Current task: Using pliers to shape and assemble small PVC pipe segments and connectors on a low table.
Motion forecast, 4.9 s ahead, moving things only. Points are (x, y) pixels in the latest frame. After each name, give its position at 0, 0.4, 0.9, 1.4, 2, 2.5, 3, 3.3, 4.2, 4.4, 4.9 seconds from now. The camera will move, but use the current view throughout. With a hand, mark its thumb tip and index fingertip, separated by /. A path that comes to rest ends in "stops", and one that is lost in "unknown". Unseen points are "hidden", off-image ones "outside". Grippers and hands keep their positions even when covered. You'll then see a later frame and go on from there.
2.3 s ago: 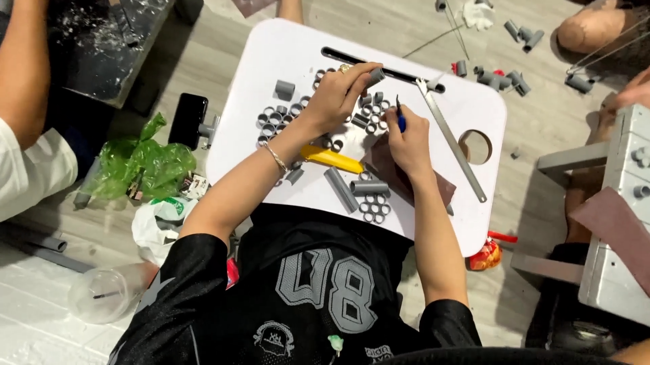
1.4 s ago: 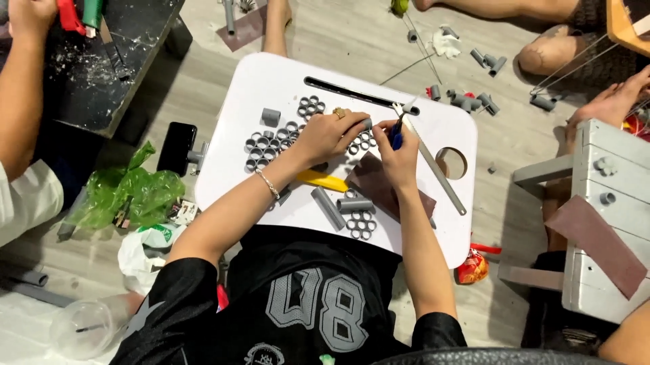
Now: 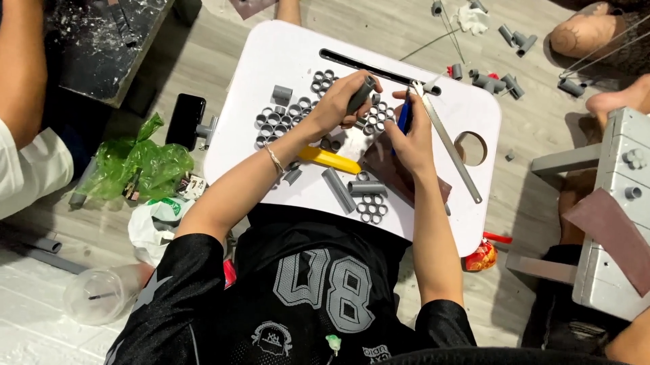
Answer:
gray PVC pipe segment: (361, 95) (361, 96) (362, 96) (372, 106) (374, 103) (372, 113) (371, 100) (369, 100) (347, 85) (337, 82) (374, 78)
blue-handled pliers: (405, 113) (397, 117) (394, 119) (407, 120) (402, 120) (391, 126) (397, 117) (393, 119) (378, 139) (380, 143) hidden
left hand: (362, 75)/(383, 88) (364, 78)/(377, 95) (366, 82)/(381, 88) (372, 91)/(391, 95) (381, 106)/(390, 93) (384, 117)/(383, 106) (383, 103)/(384, 93) (382, 108)/(381, 102) (360, 84)/(358, 78) (347, 78)/(349, 75) (380, 83)/(387, 72)
right hand: (388, 125)/(394, 95) (386, 123)/(386, 89) (383, 120)/(385, 105) (387, 113)/(386, 103) (380, 118)/(386, 110) (371, 131)/(375, 124) (372, 121)/(378, 112) (373, 123)/(377, 111) (374, 148)/(379, 130) (373, 146)/(377, 134) (381, 132)/(377, 122)

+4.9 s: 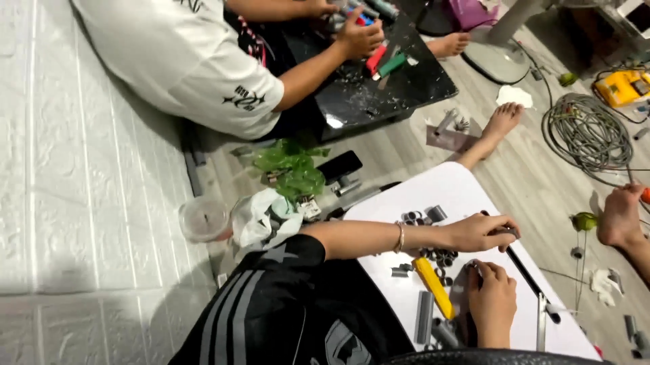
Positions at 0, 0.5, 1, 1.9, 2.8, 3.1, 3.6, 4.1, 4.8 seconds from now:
gray PVC pipe segment: (503, 232) (495, 244) (491, 241) (486, 248) (485, 243) stops
small gray PVC ring: hidden hidden hidden hidden hidden hidden hidden (478, 266) (499, 252)
left hand: (508, 238)/(516, 236) (504, 254)/(508, 256) (500, 251)/(503, 252) (492, 254)/(488, 248) (498, 250)/(506, 248) (497, 255)/(503, 251) (487, 253)/(493, 247) (488, 252)/(495, 245) (483, 254)/(500, 243)
right hand: (474, 275)/(474, 266) (487, 289)/(490, 280) (481, 277)/(490, 272) (499, 256)/(507, 246) (509, 261)/(512, 253) (512, 259)/(513, 253) (508, 254)/(510, 253) (473, 268)/(477, 264) (491, 254)/(503, 248)

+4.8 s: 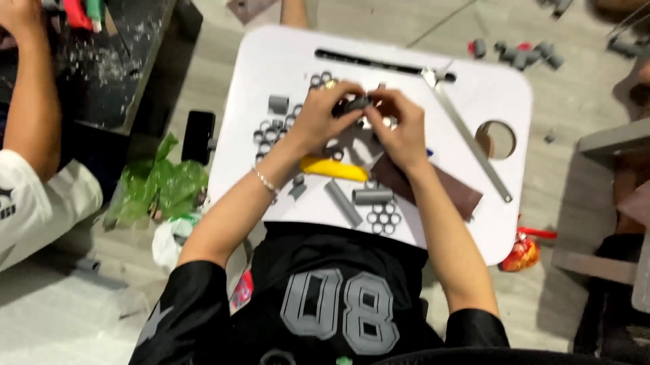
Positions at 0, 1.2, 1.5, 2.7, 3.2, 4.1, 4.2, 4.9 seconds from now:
gray PVC pipe segment: (351, 105) (351, 110) (353, 100) (334, 82) (343, 85) (349, 93) (350, 96) (349, 103)
blue-handled pliers: hidden hidden hidden (404, 128) (401, 105) (388, 113) (386, 116) (389, 118)
left hand: (363, 115)/(365, 92) (367, 120)/(367, 101) (368, 107)/(366, 90) (330, 79)/(349, 58) (352, 95)/(349, 66) (353, 106)/(358, 82) (352, 108)/(359, 85) (353, 116)/(359, 92)
right hand: (367, 110)/(371, 93) (371, 112)/(372, 103) (371, 101)/(373, 87) (410, 127)/(410, 125) (399, 113)/(402, 104) (376, 111)/(380, 89) (375, 115)/(379, 91) (372, 121)/(376, 104)

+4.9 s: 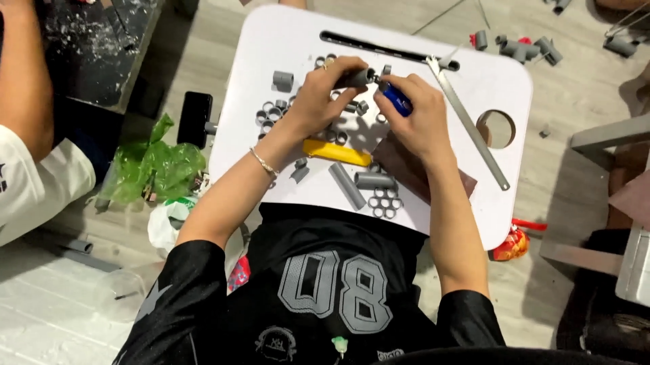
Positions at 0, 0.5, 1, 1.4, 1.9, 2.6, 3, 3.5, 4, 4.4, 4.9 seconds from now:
blue-handled pliers: (394, 96) (397, 97) (391, 93) (388, 96) (388, 97) (386, 95) (385, 95) (387, 95) (381, 99) (384, 95) (408, 90)
left hand: (358, 93)/(366, 67) (365, 83)/(360, 57) (366, 94)/(376, 61) (371, 97)/(381, 65) (366, 99)/(379, 71) (367, 97)/(380, 70) (364, 99)/(381, 70) (370, 100)/(380, 74) (369, 97)/(371, 83) (370, 93)/(376, 75) (346, 66)/(374, 90)
right hand: (377, 98)/(382, 81) (379, 96)/(393, 104) (380, 89)/(382, 81) (381, 100)/(382, 80) (381, 96)/(381, 91) (380, 96)/(383, 87) (381, 98)/(386, 92) (383, 96)/(384, 97) (375, 103)/(377, 106) (378, 99)/(376, 98) (381, 85)/(382, 85)

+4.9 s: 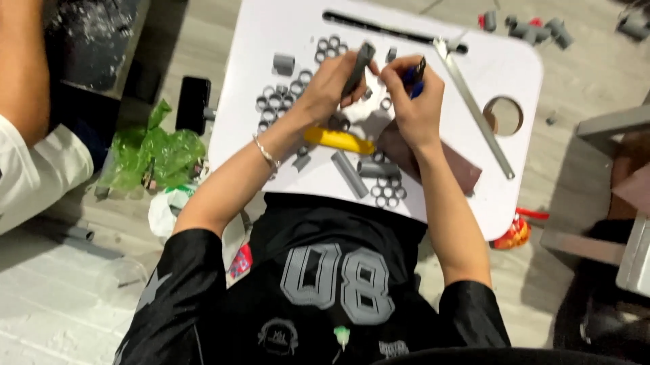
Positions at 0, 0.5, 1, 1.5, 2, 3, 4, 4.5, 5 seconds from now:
gray PVC pipe segment: (357, 68) (368, 86) (369, 94) (368, 97) (367, 99) (374, 87) (355, 66) (369, 62) (346, 65)
blue-handled pliers: (414, 80) (423, 85) (412, 93) (407, 94) (415, 92) (422, 87) (406, 91) (406, 97) (381, 97)
left hand: (350, 54)/(379, 79) (374, 61)/(368, 105) (375, 80)/(374, 107) (375, 79)/(373, 108) (377, 76)/(373, 114) (378, 76)/(393, 87) (367, 69)/(373, 53) (380, 74)/(379, 47) (372, 73)/(373, 74)
right hand: (386, 74)/(387, 75) (387, 76)/(387, 75) (382, 90)/(376, 78) (381, 87)/(375, 80) (379, 98)/(383, 82) (390, 87)/(394, 73) (384, 89)/(396, 89) (389, 107)/(398, 105) (370, 109)/(371, 99)

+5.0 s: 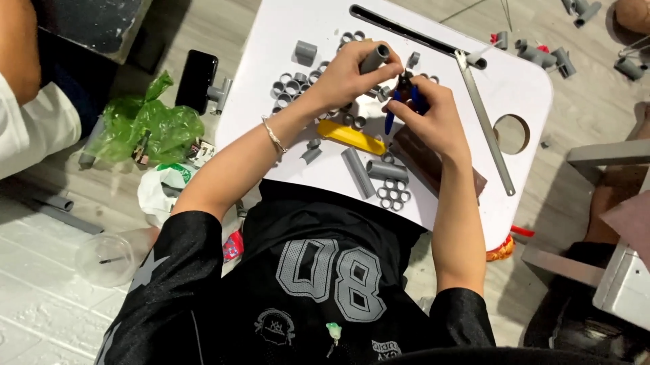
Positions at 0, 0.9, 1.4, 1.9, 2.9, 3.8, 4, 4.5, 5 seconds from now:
gray PVC pipe segment: (373, 60) (375, 70) (376, 73) (377, 80) (379, 80) (381, 78) (382, 78) (380, 78) (380, 86)
left hand: (399, 72)/(399, 73) (395, 93)/(399, 67) (399, 97)/(394, 78) (396, 96)/(389, 81) (399, 101)/(379, 83) (399, 100)/(382, 79) (401, 98)/(386, 75) (400, 95)/(378, 81) (401, 96)/(378, 102)
right hand: (390, 109)/(392, 98) (399, 98)/(400, 73) (399, 100)/(400, 65) (396, 100)/(396, 66) (400, 102)/(397, 86) (394, 100)/(394, 81) (399, 101)/(398, 77) (397, 99)/(399, 100) (395, 97)/(401, 109)

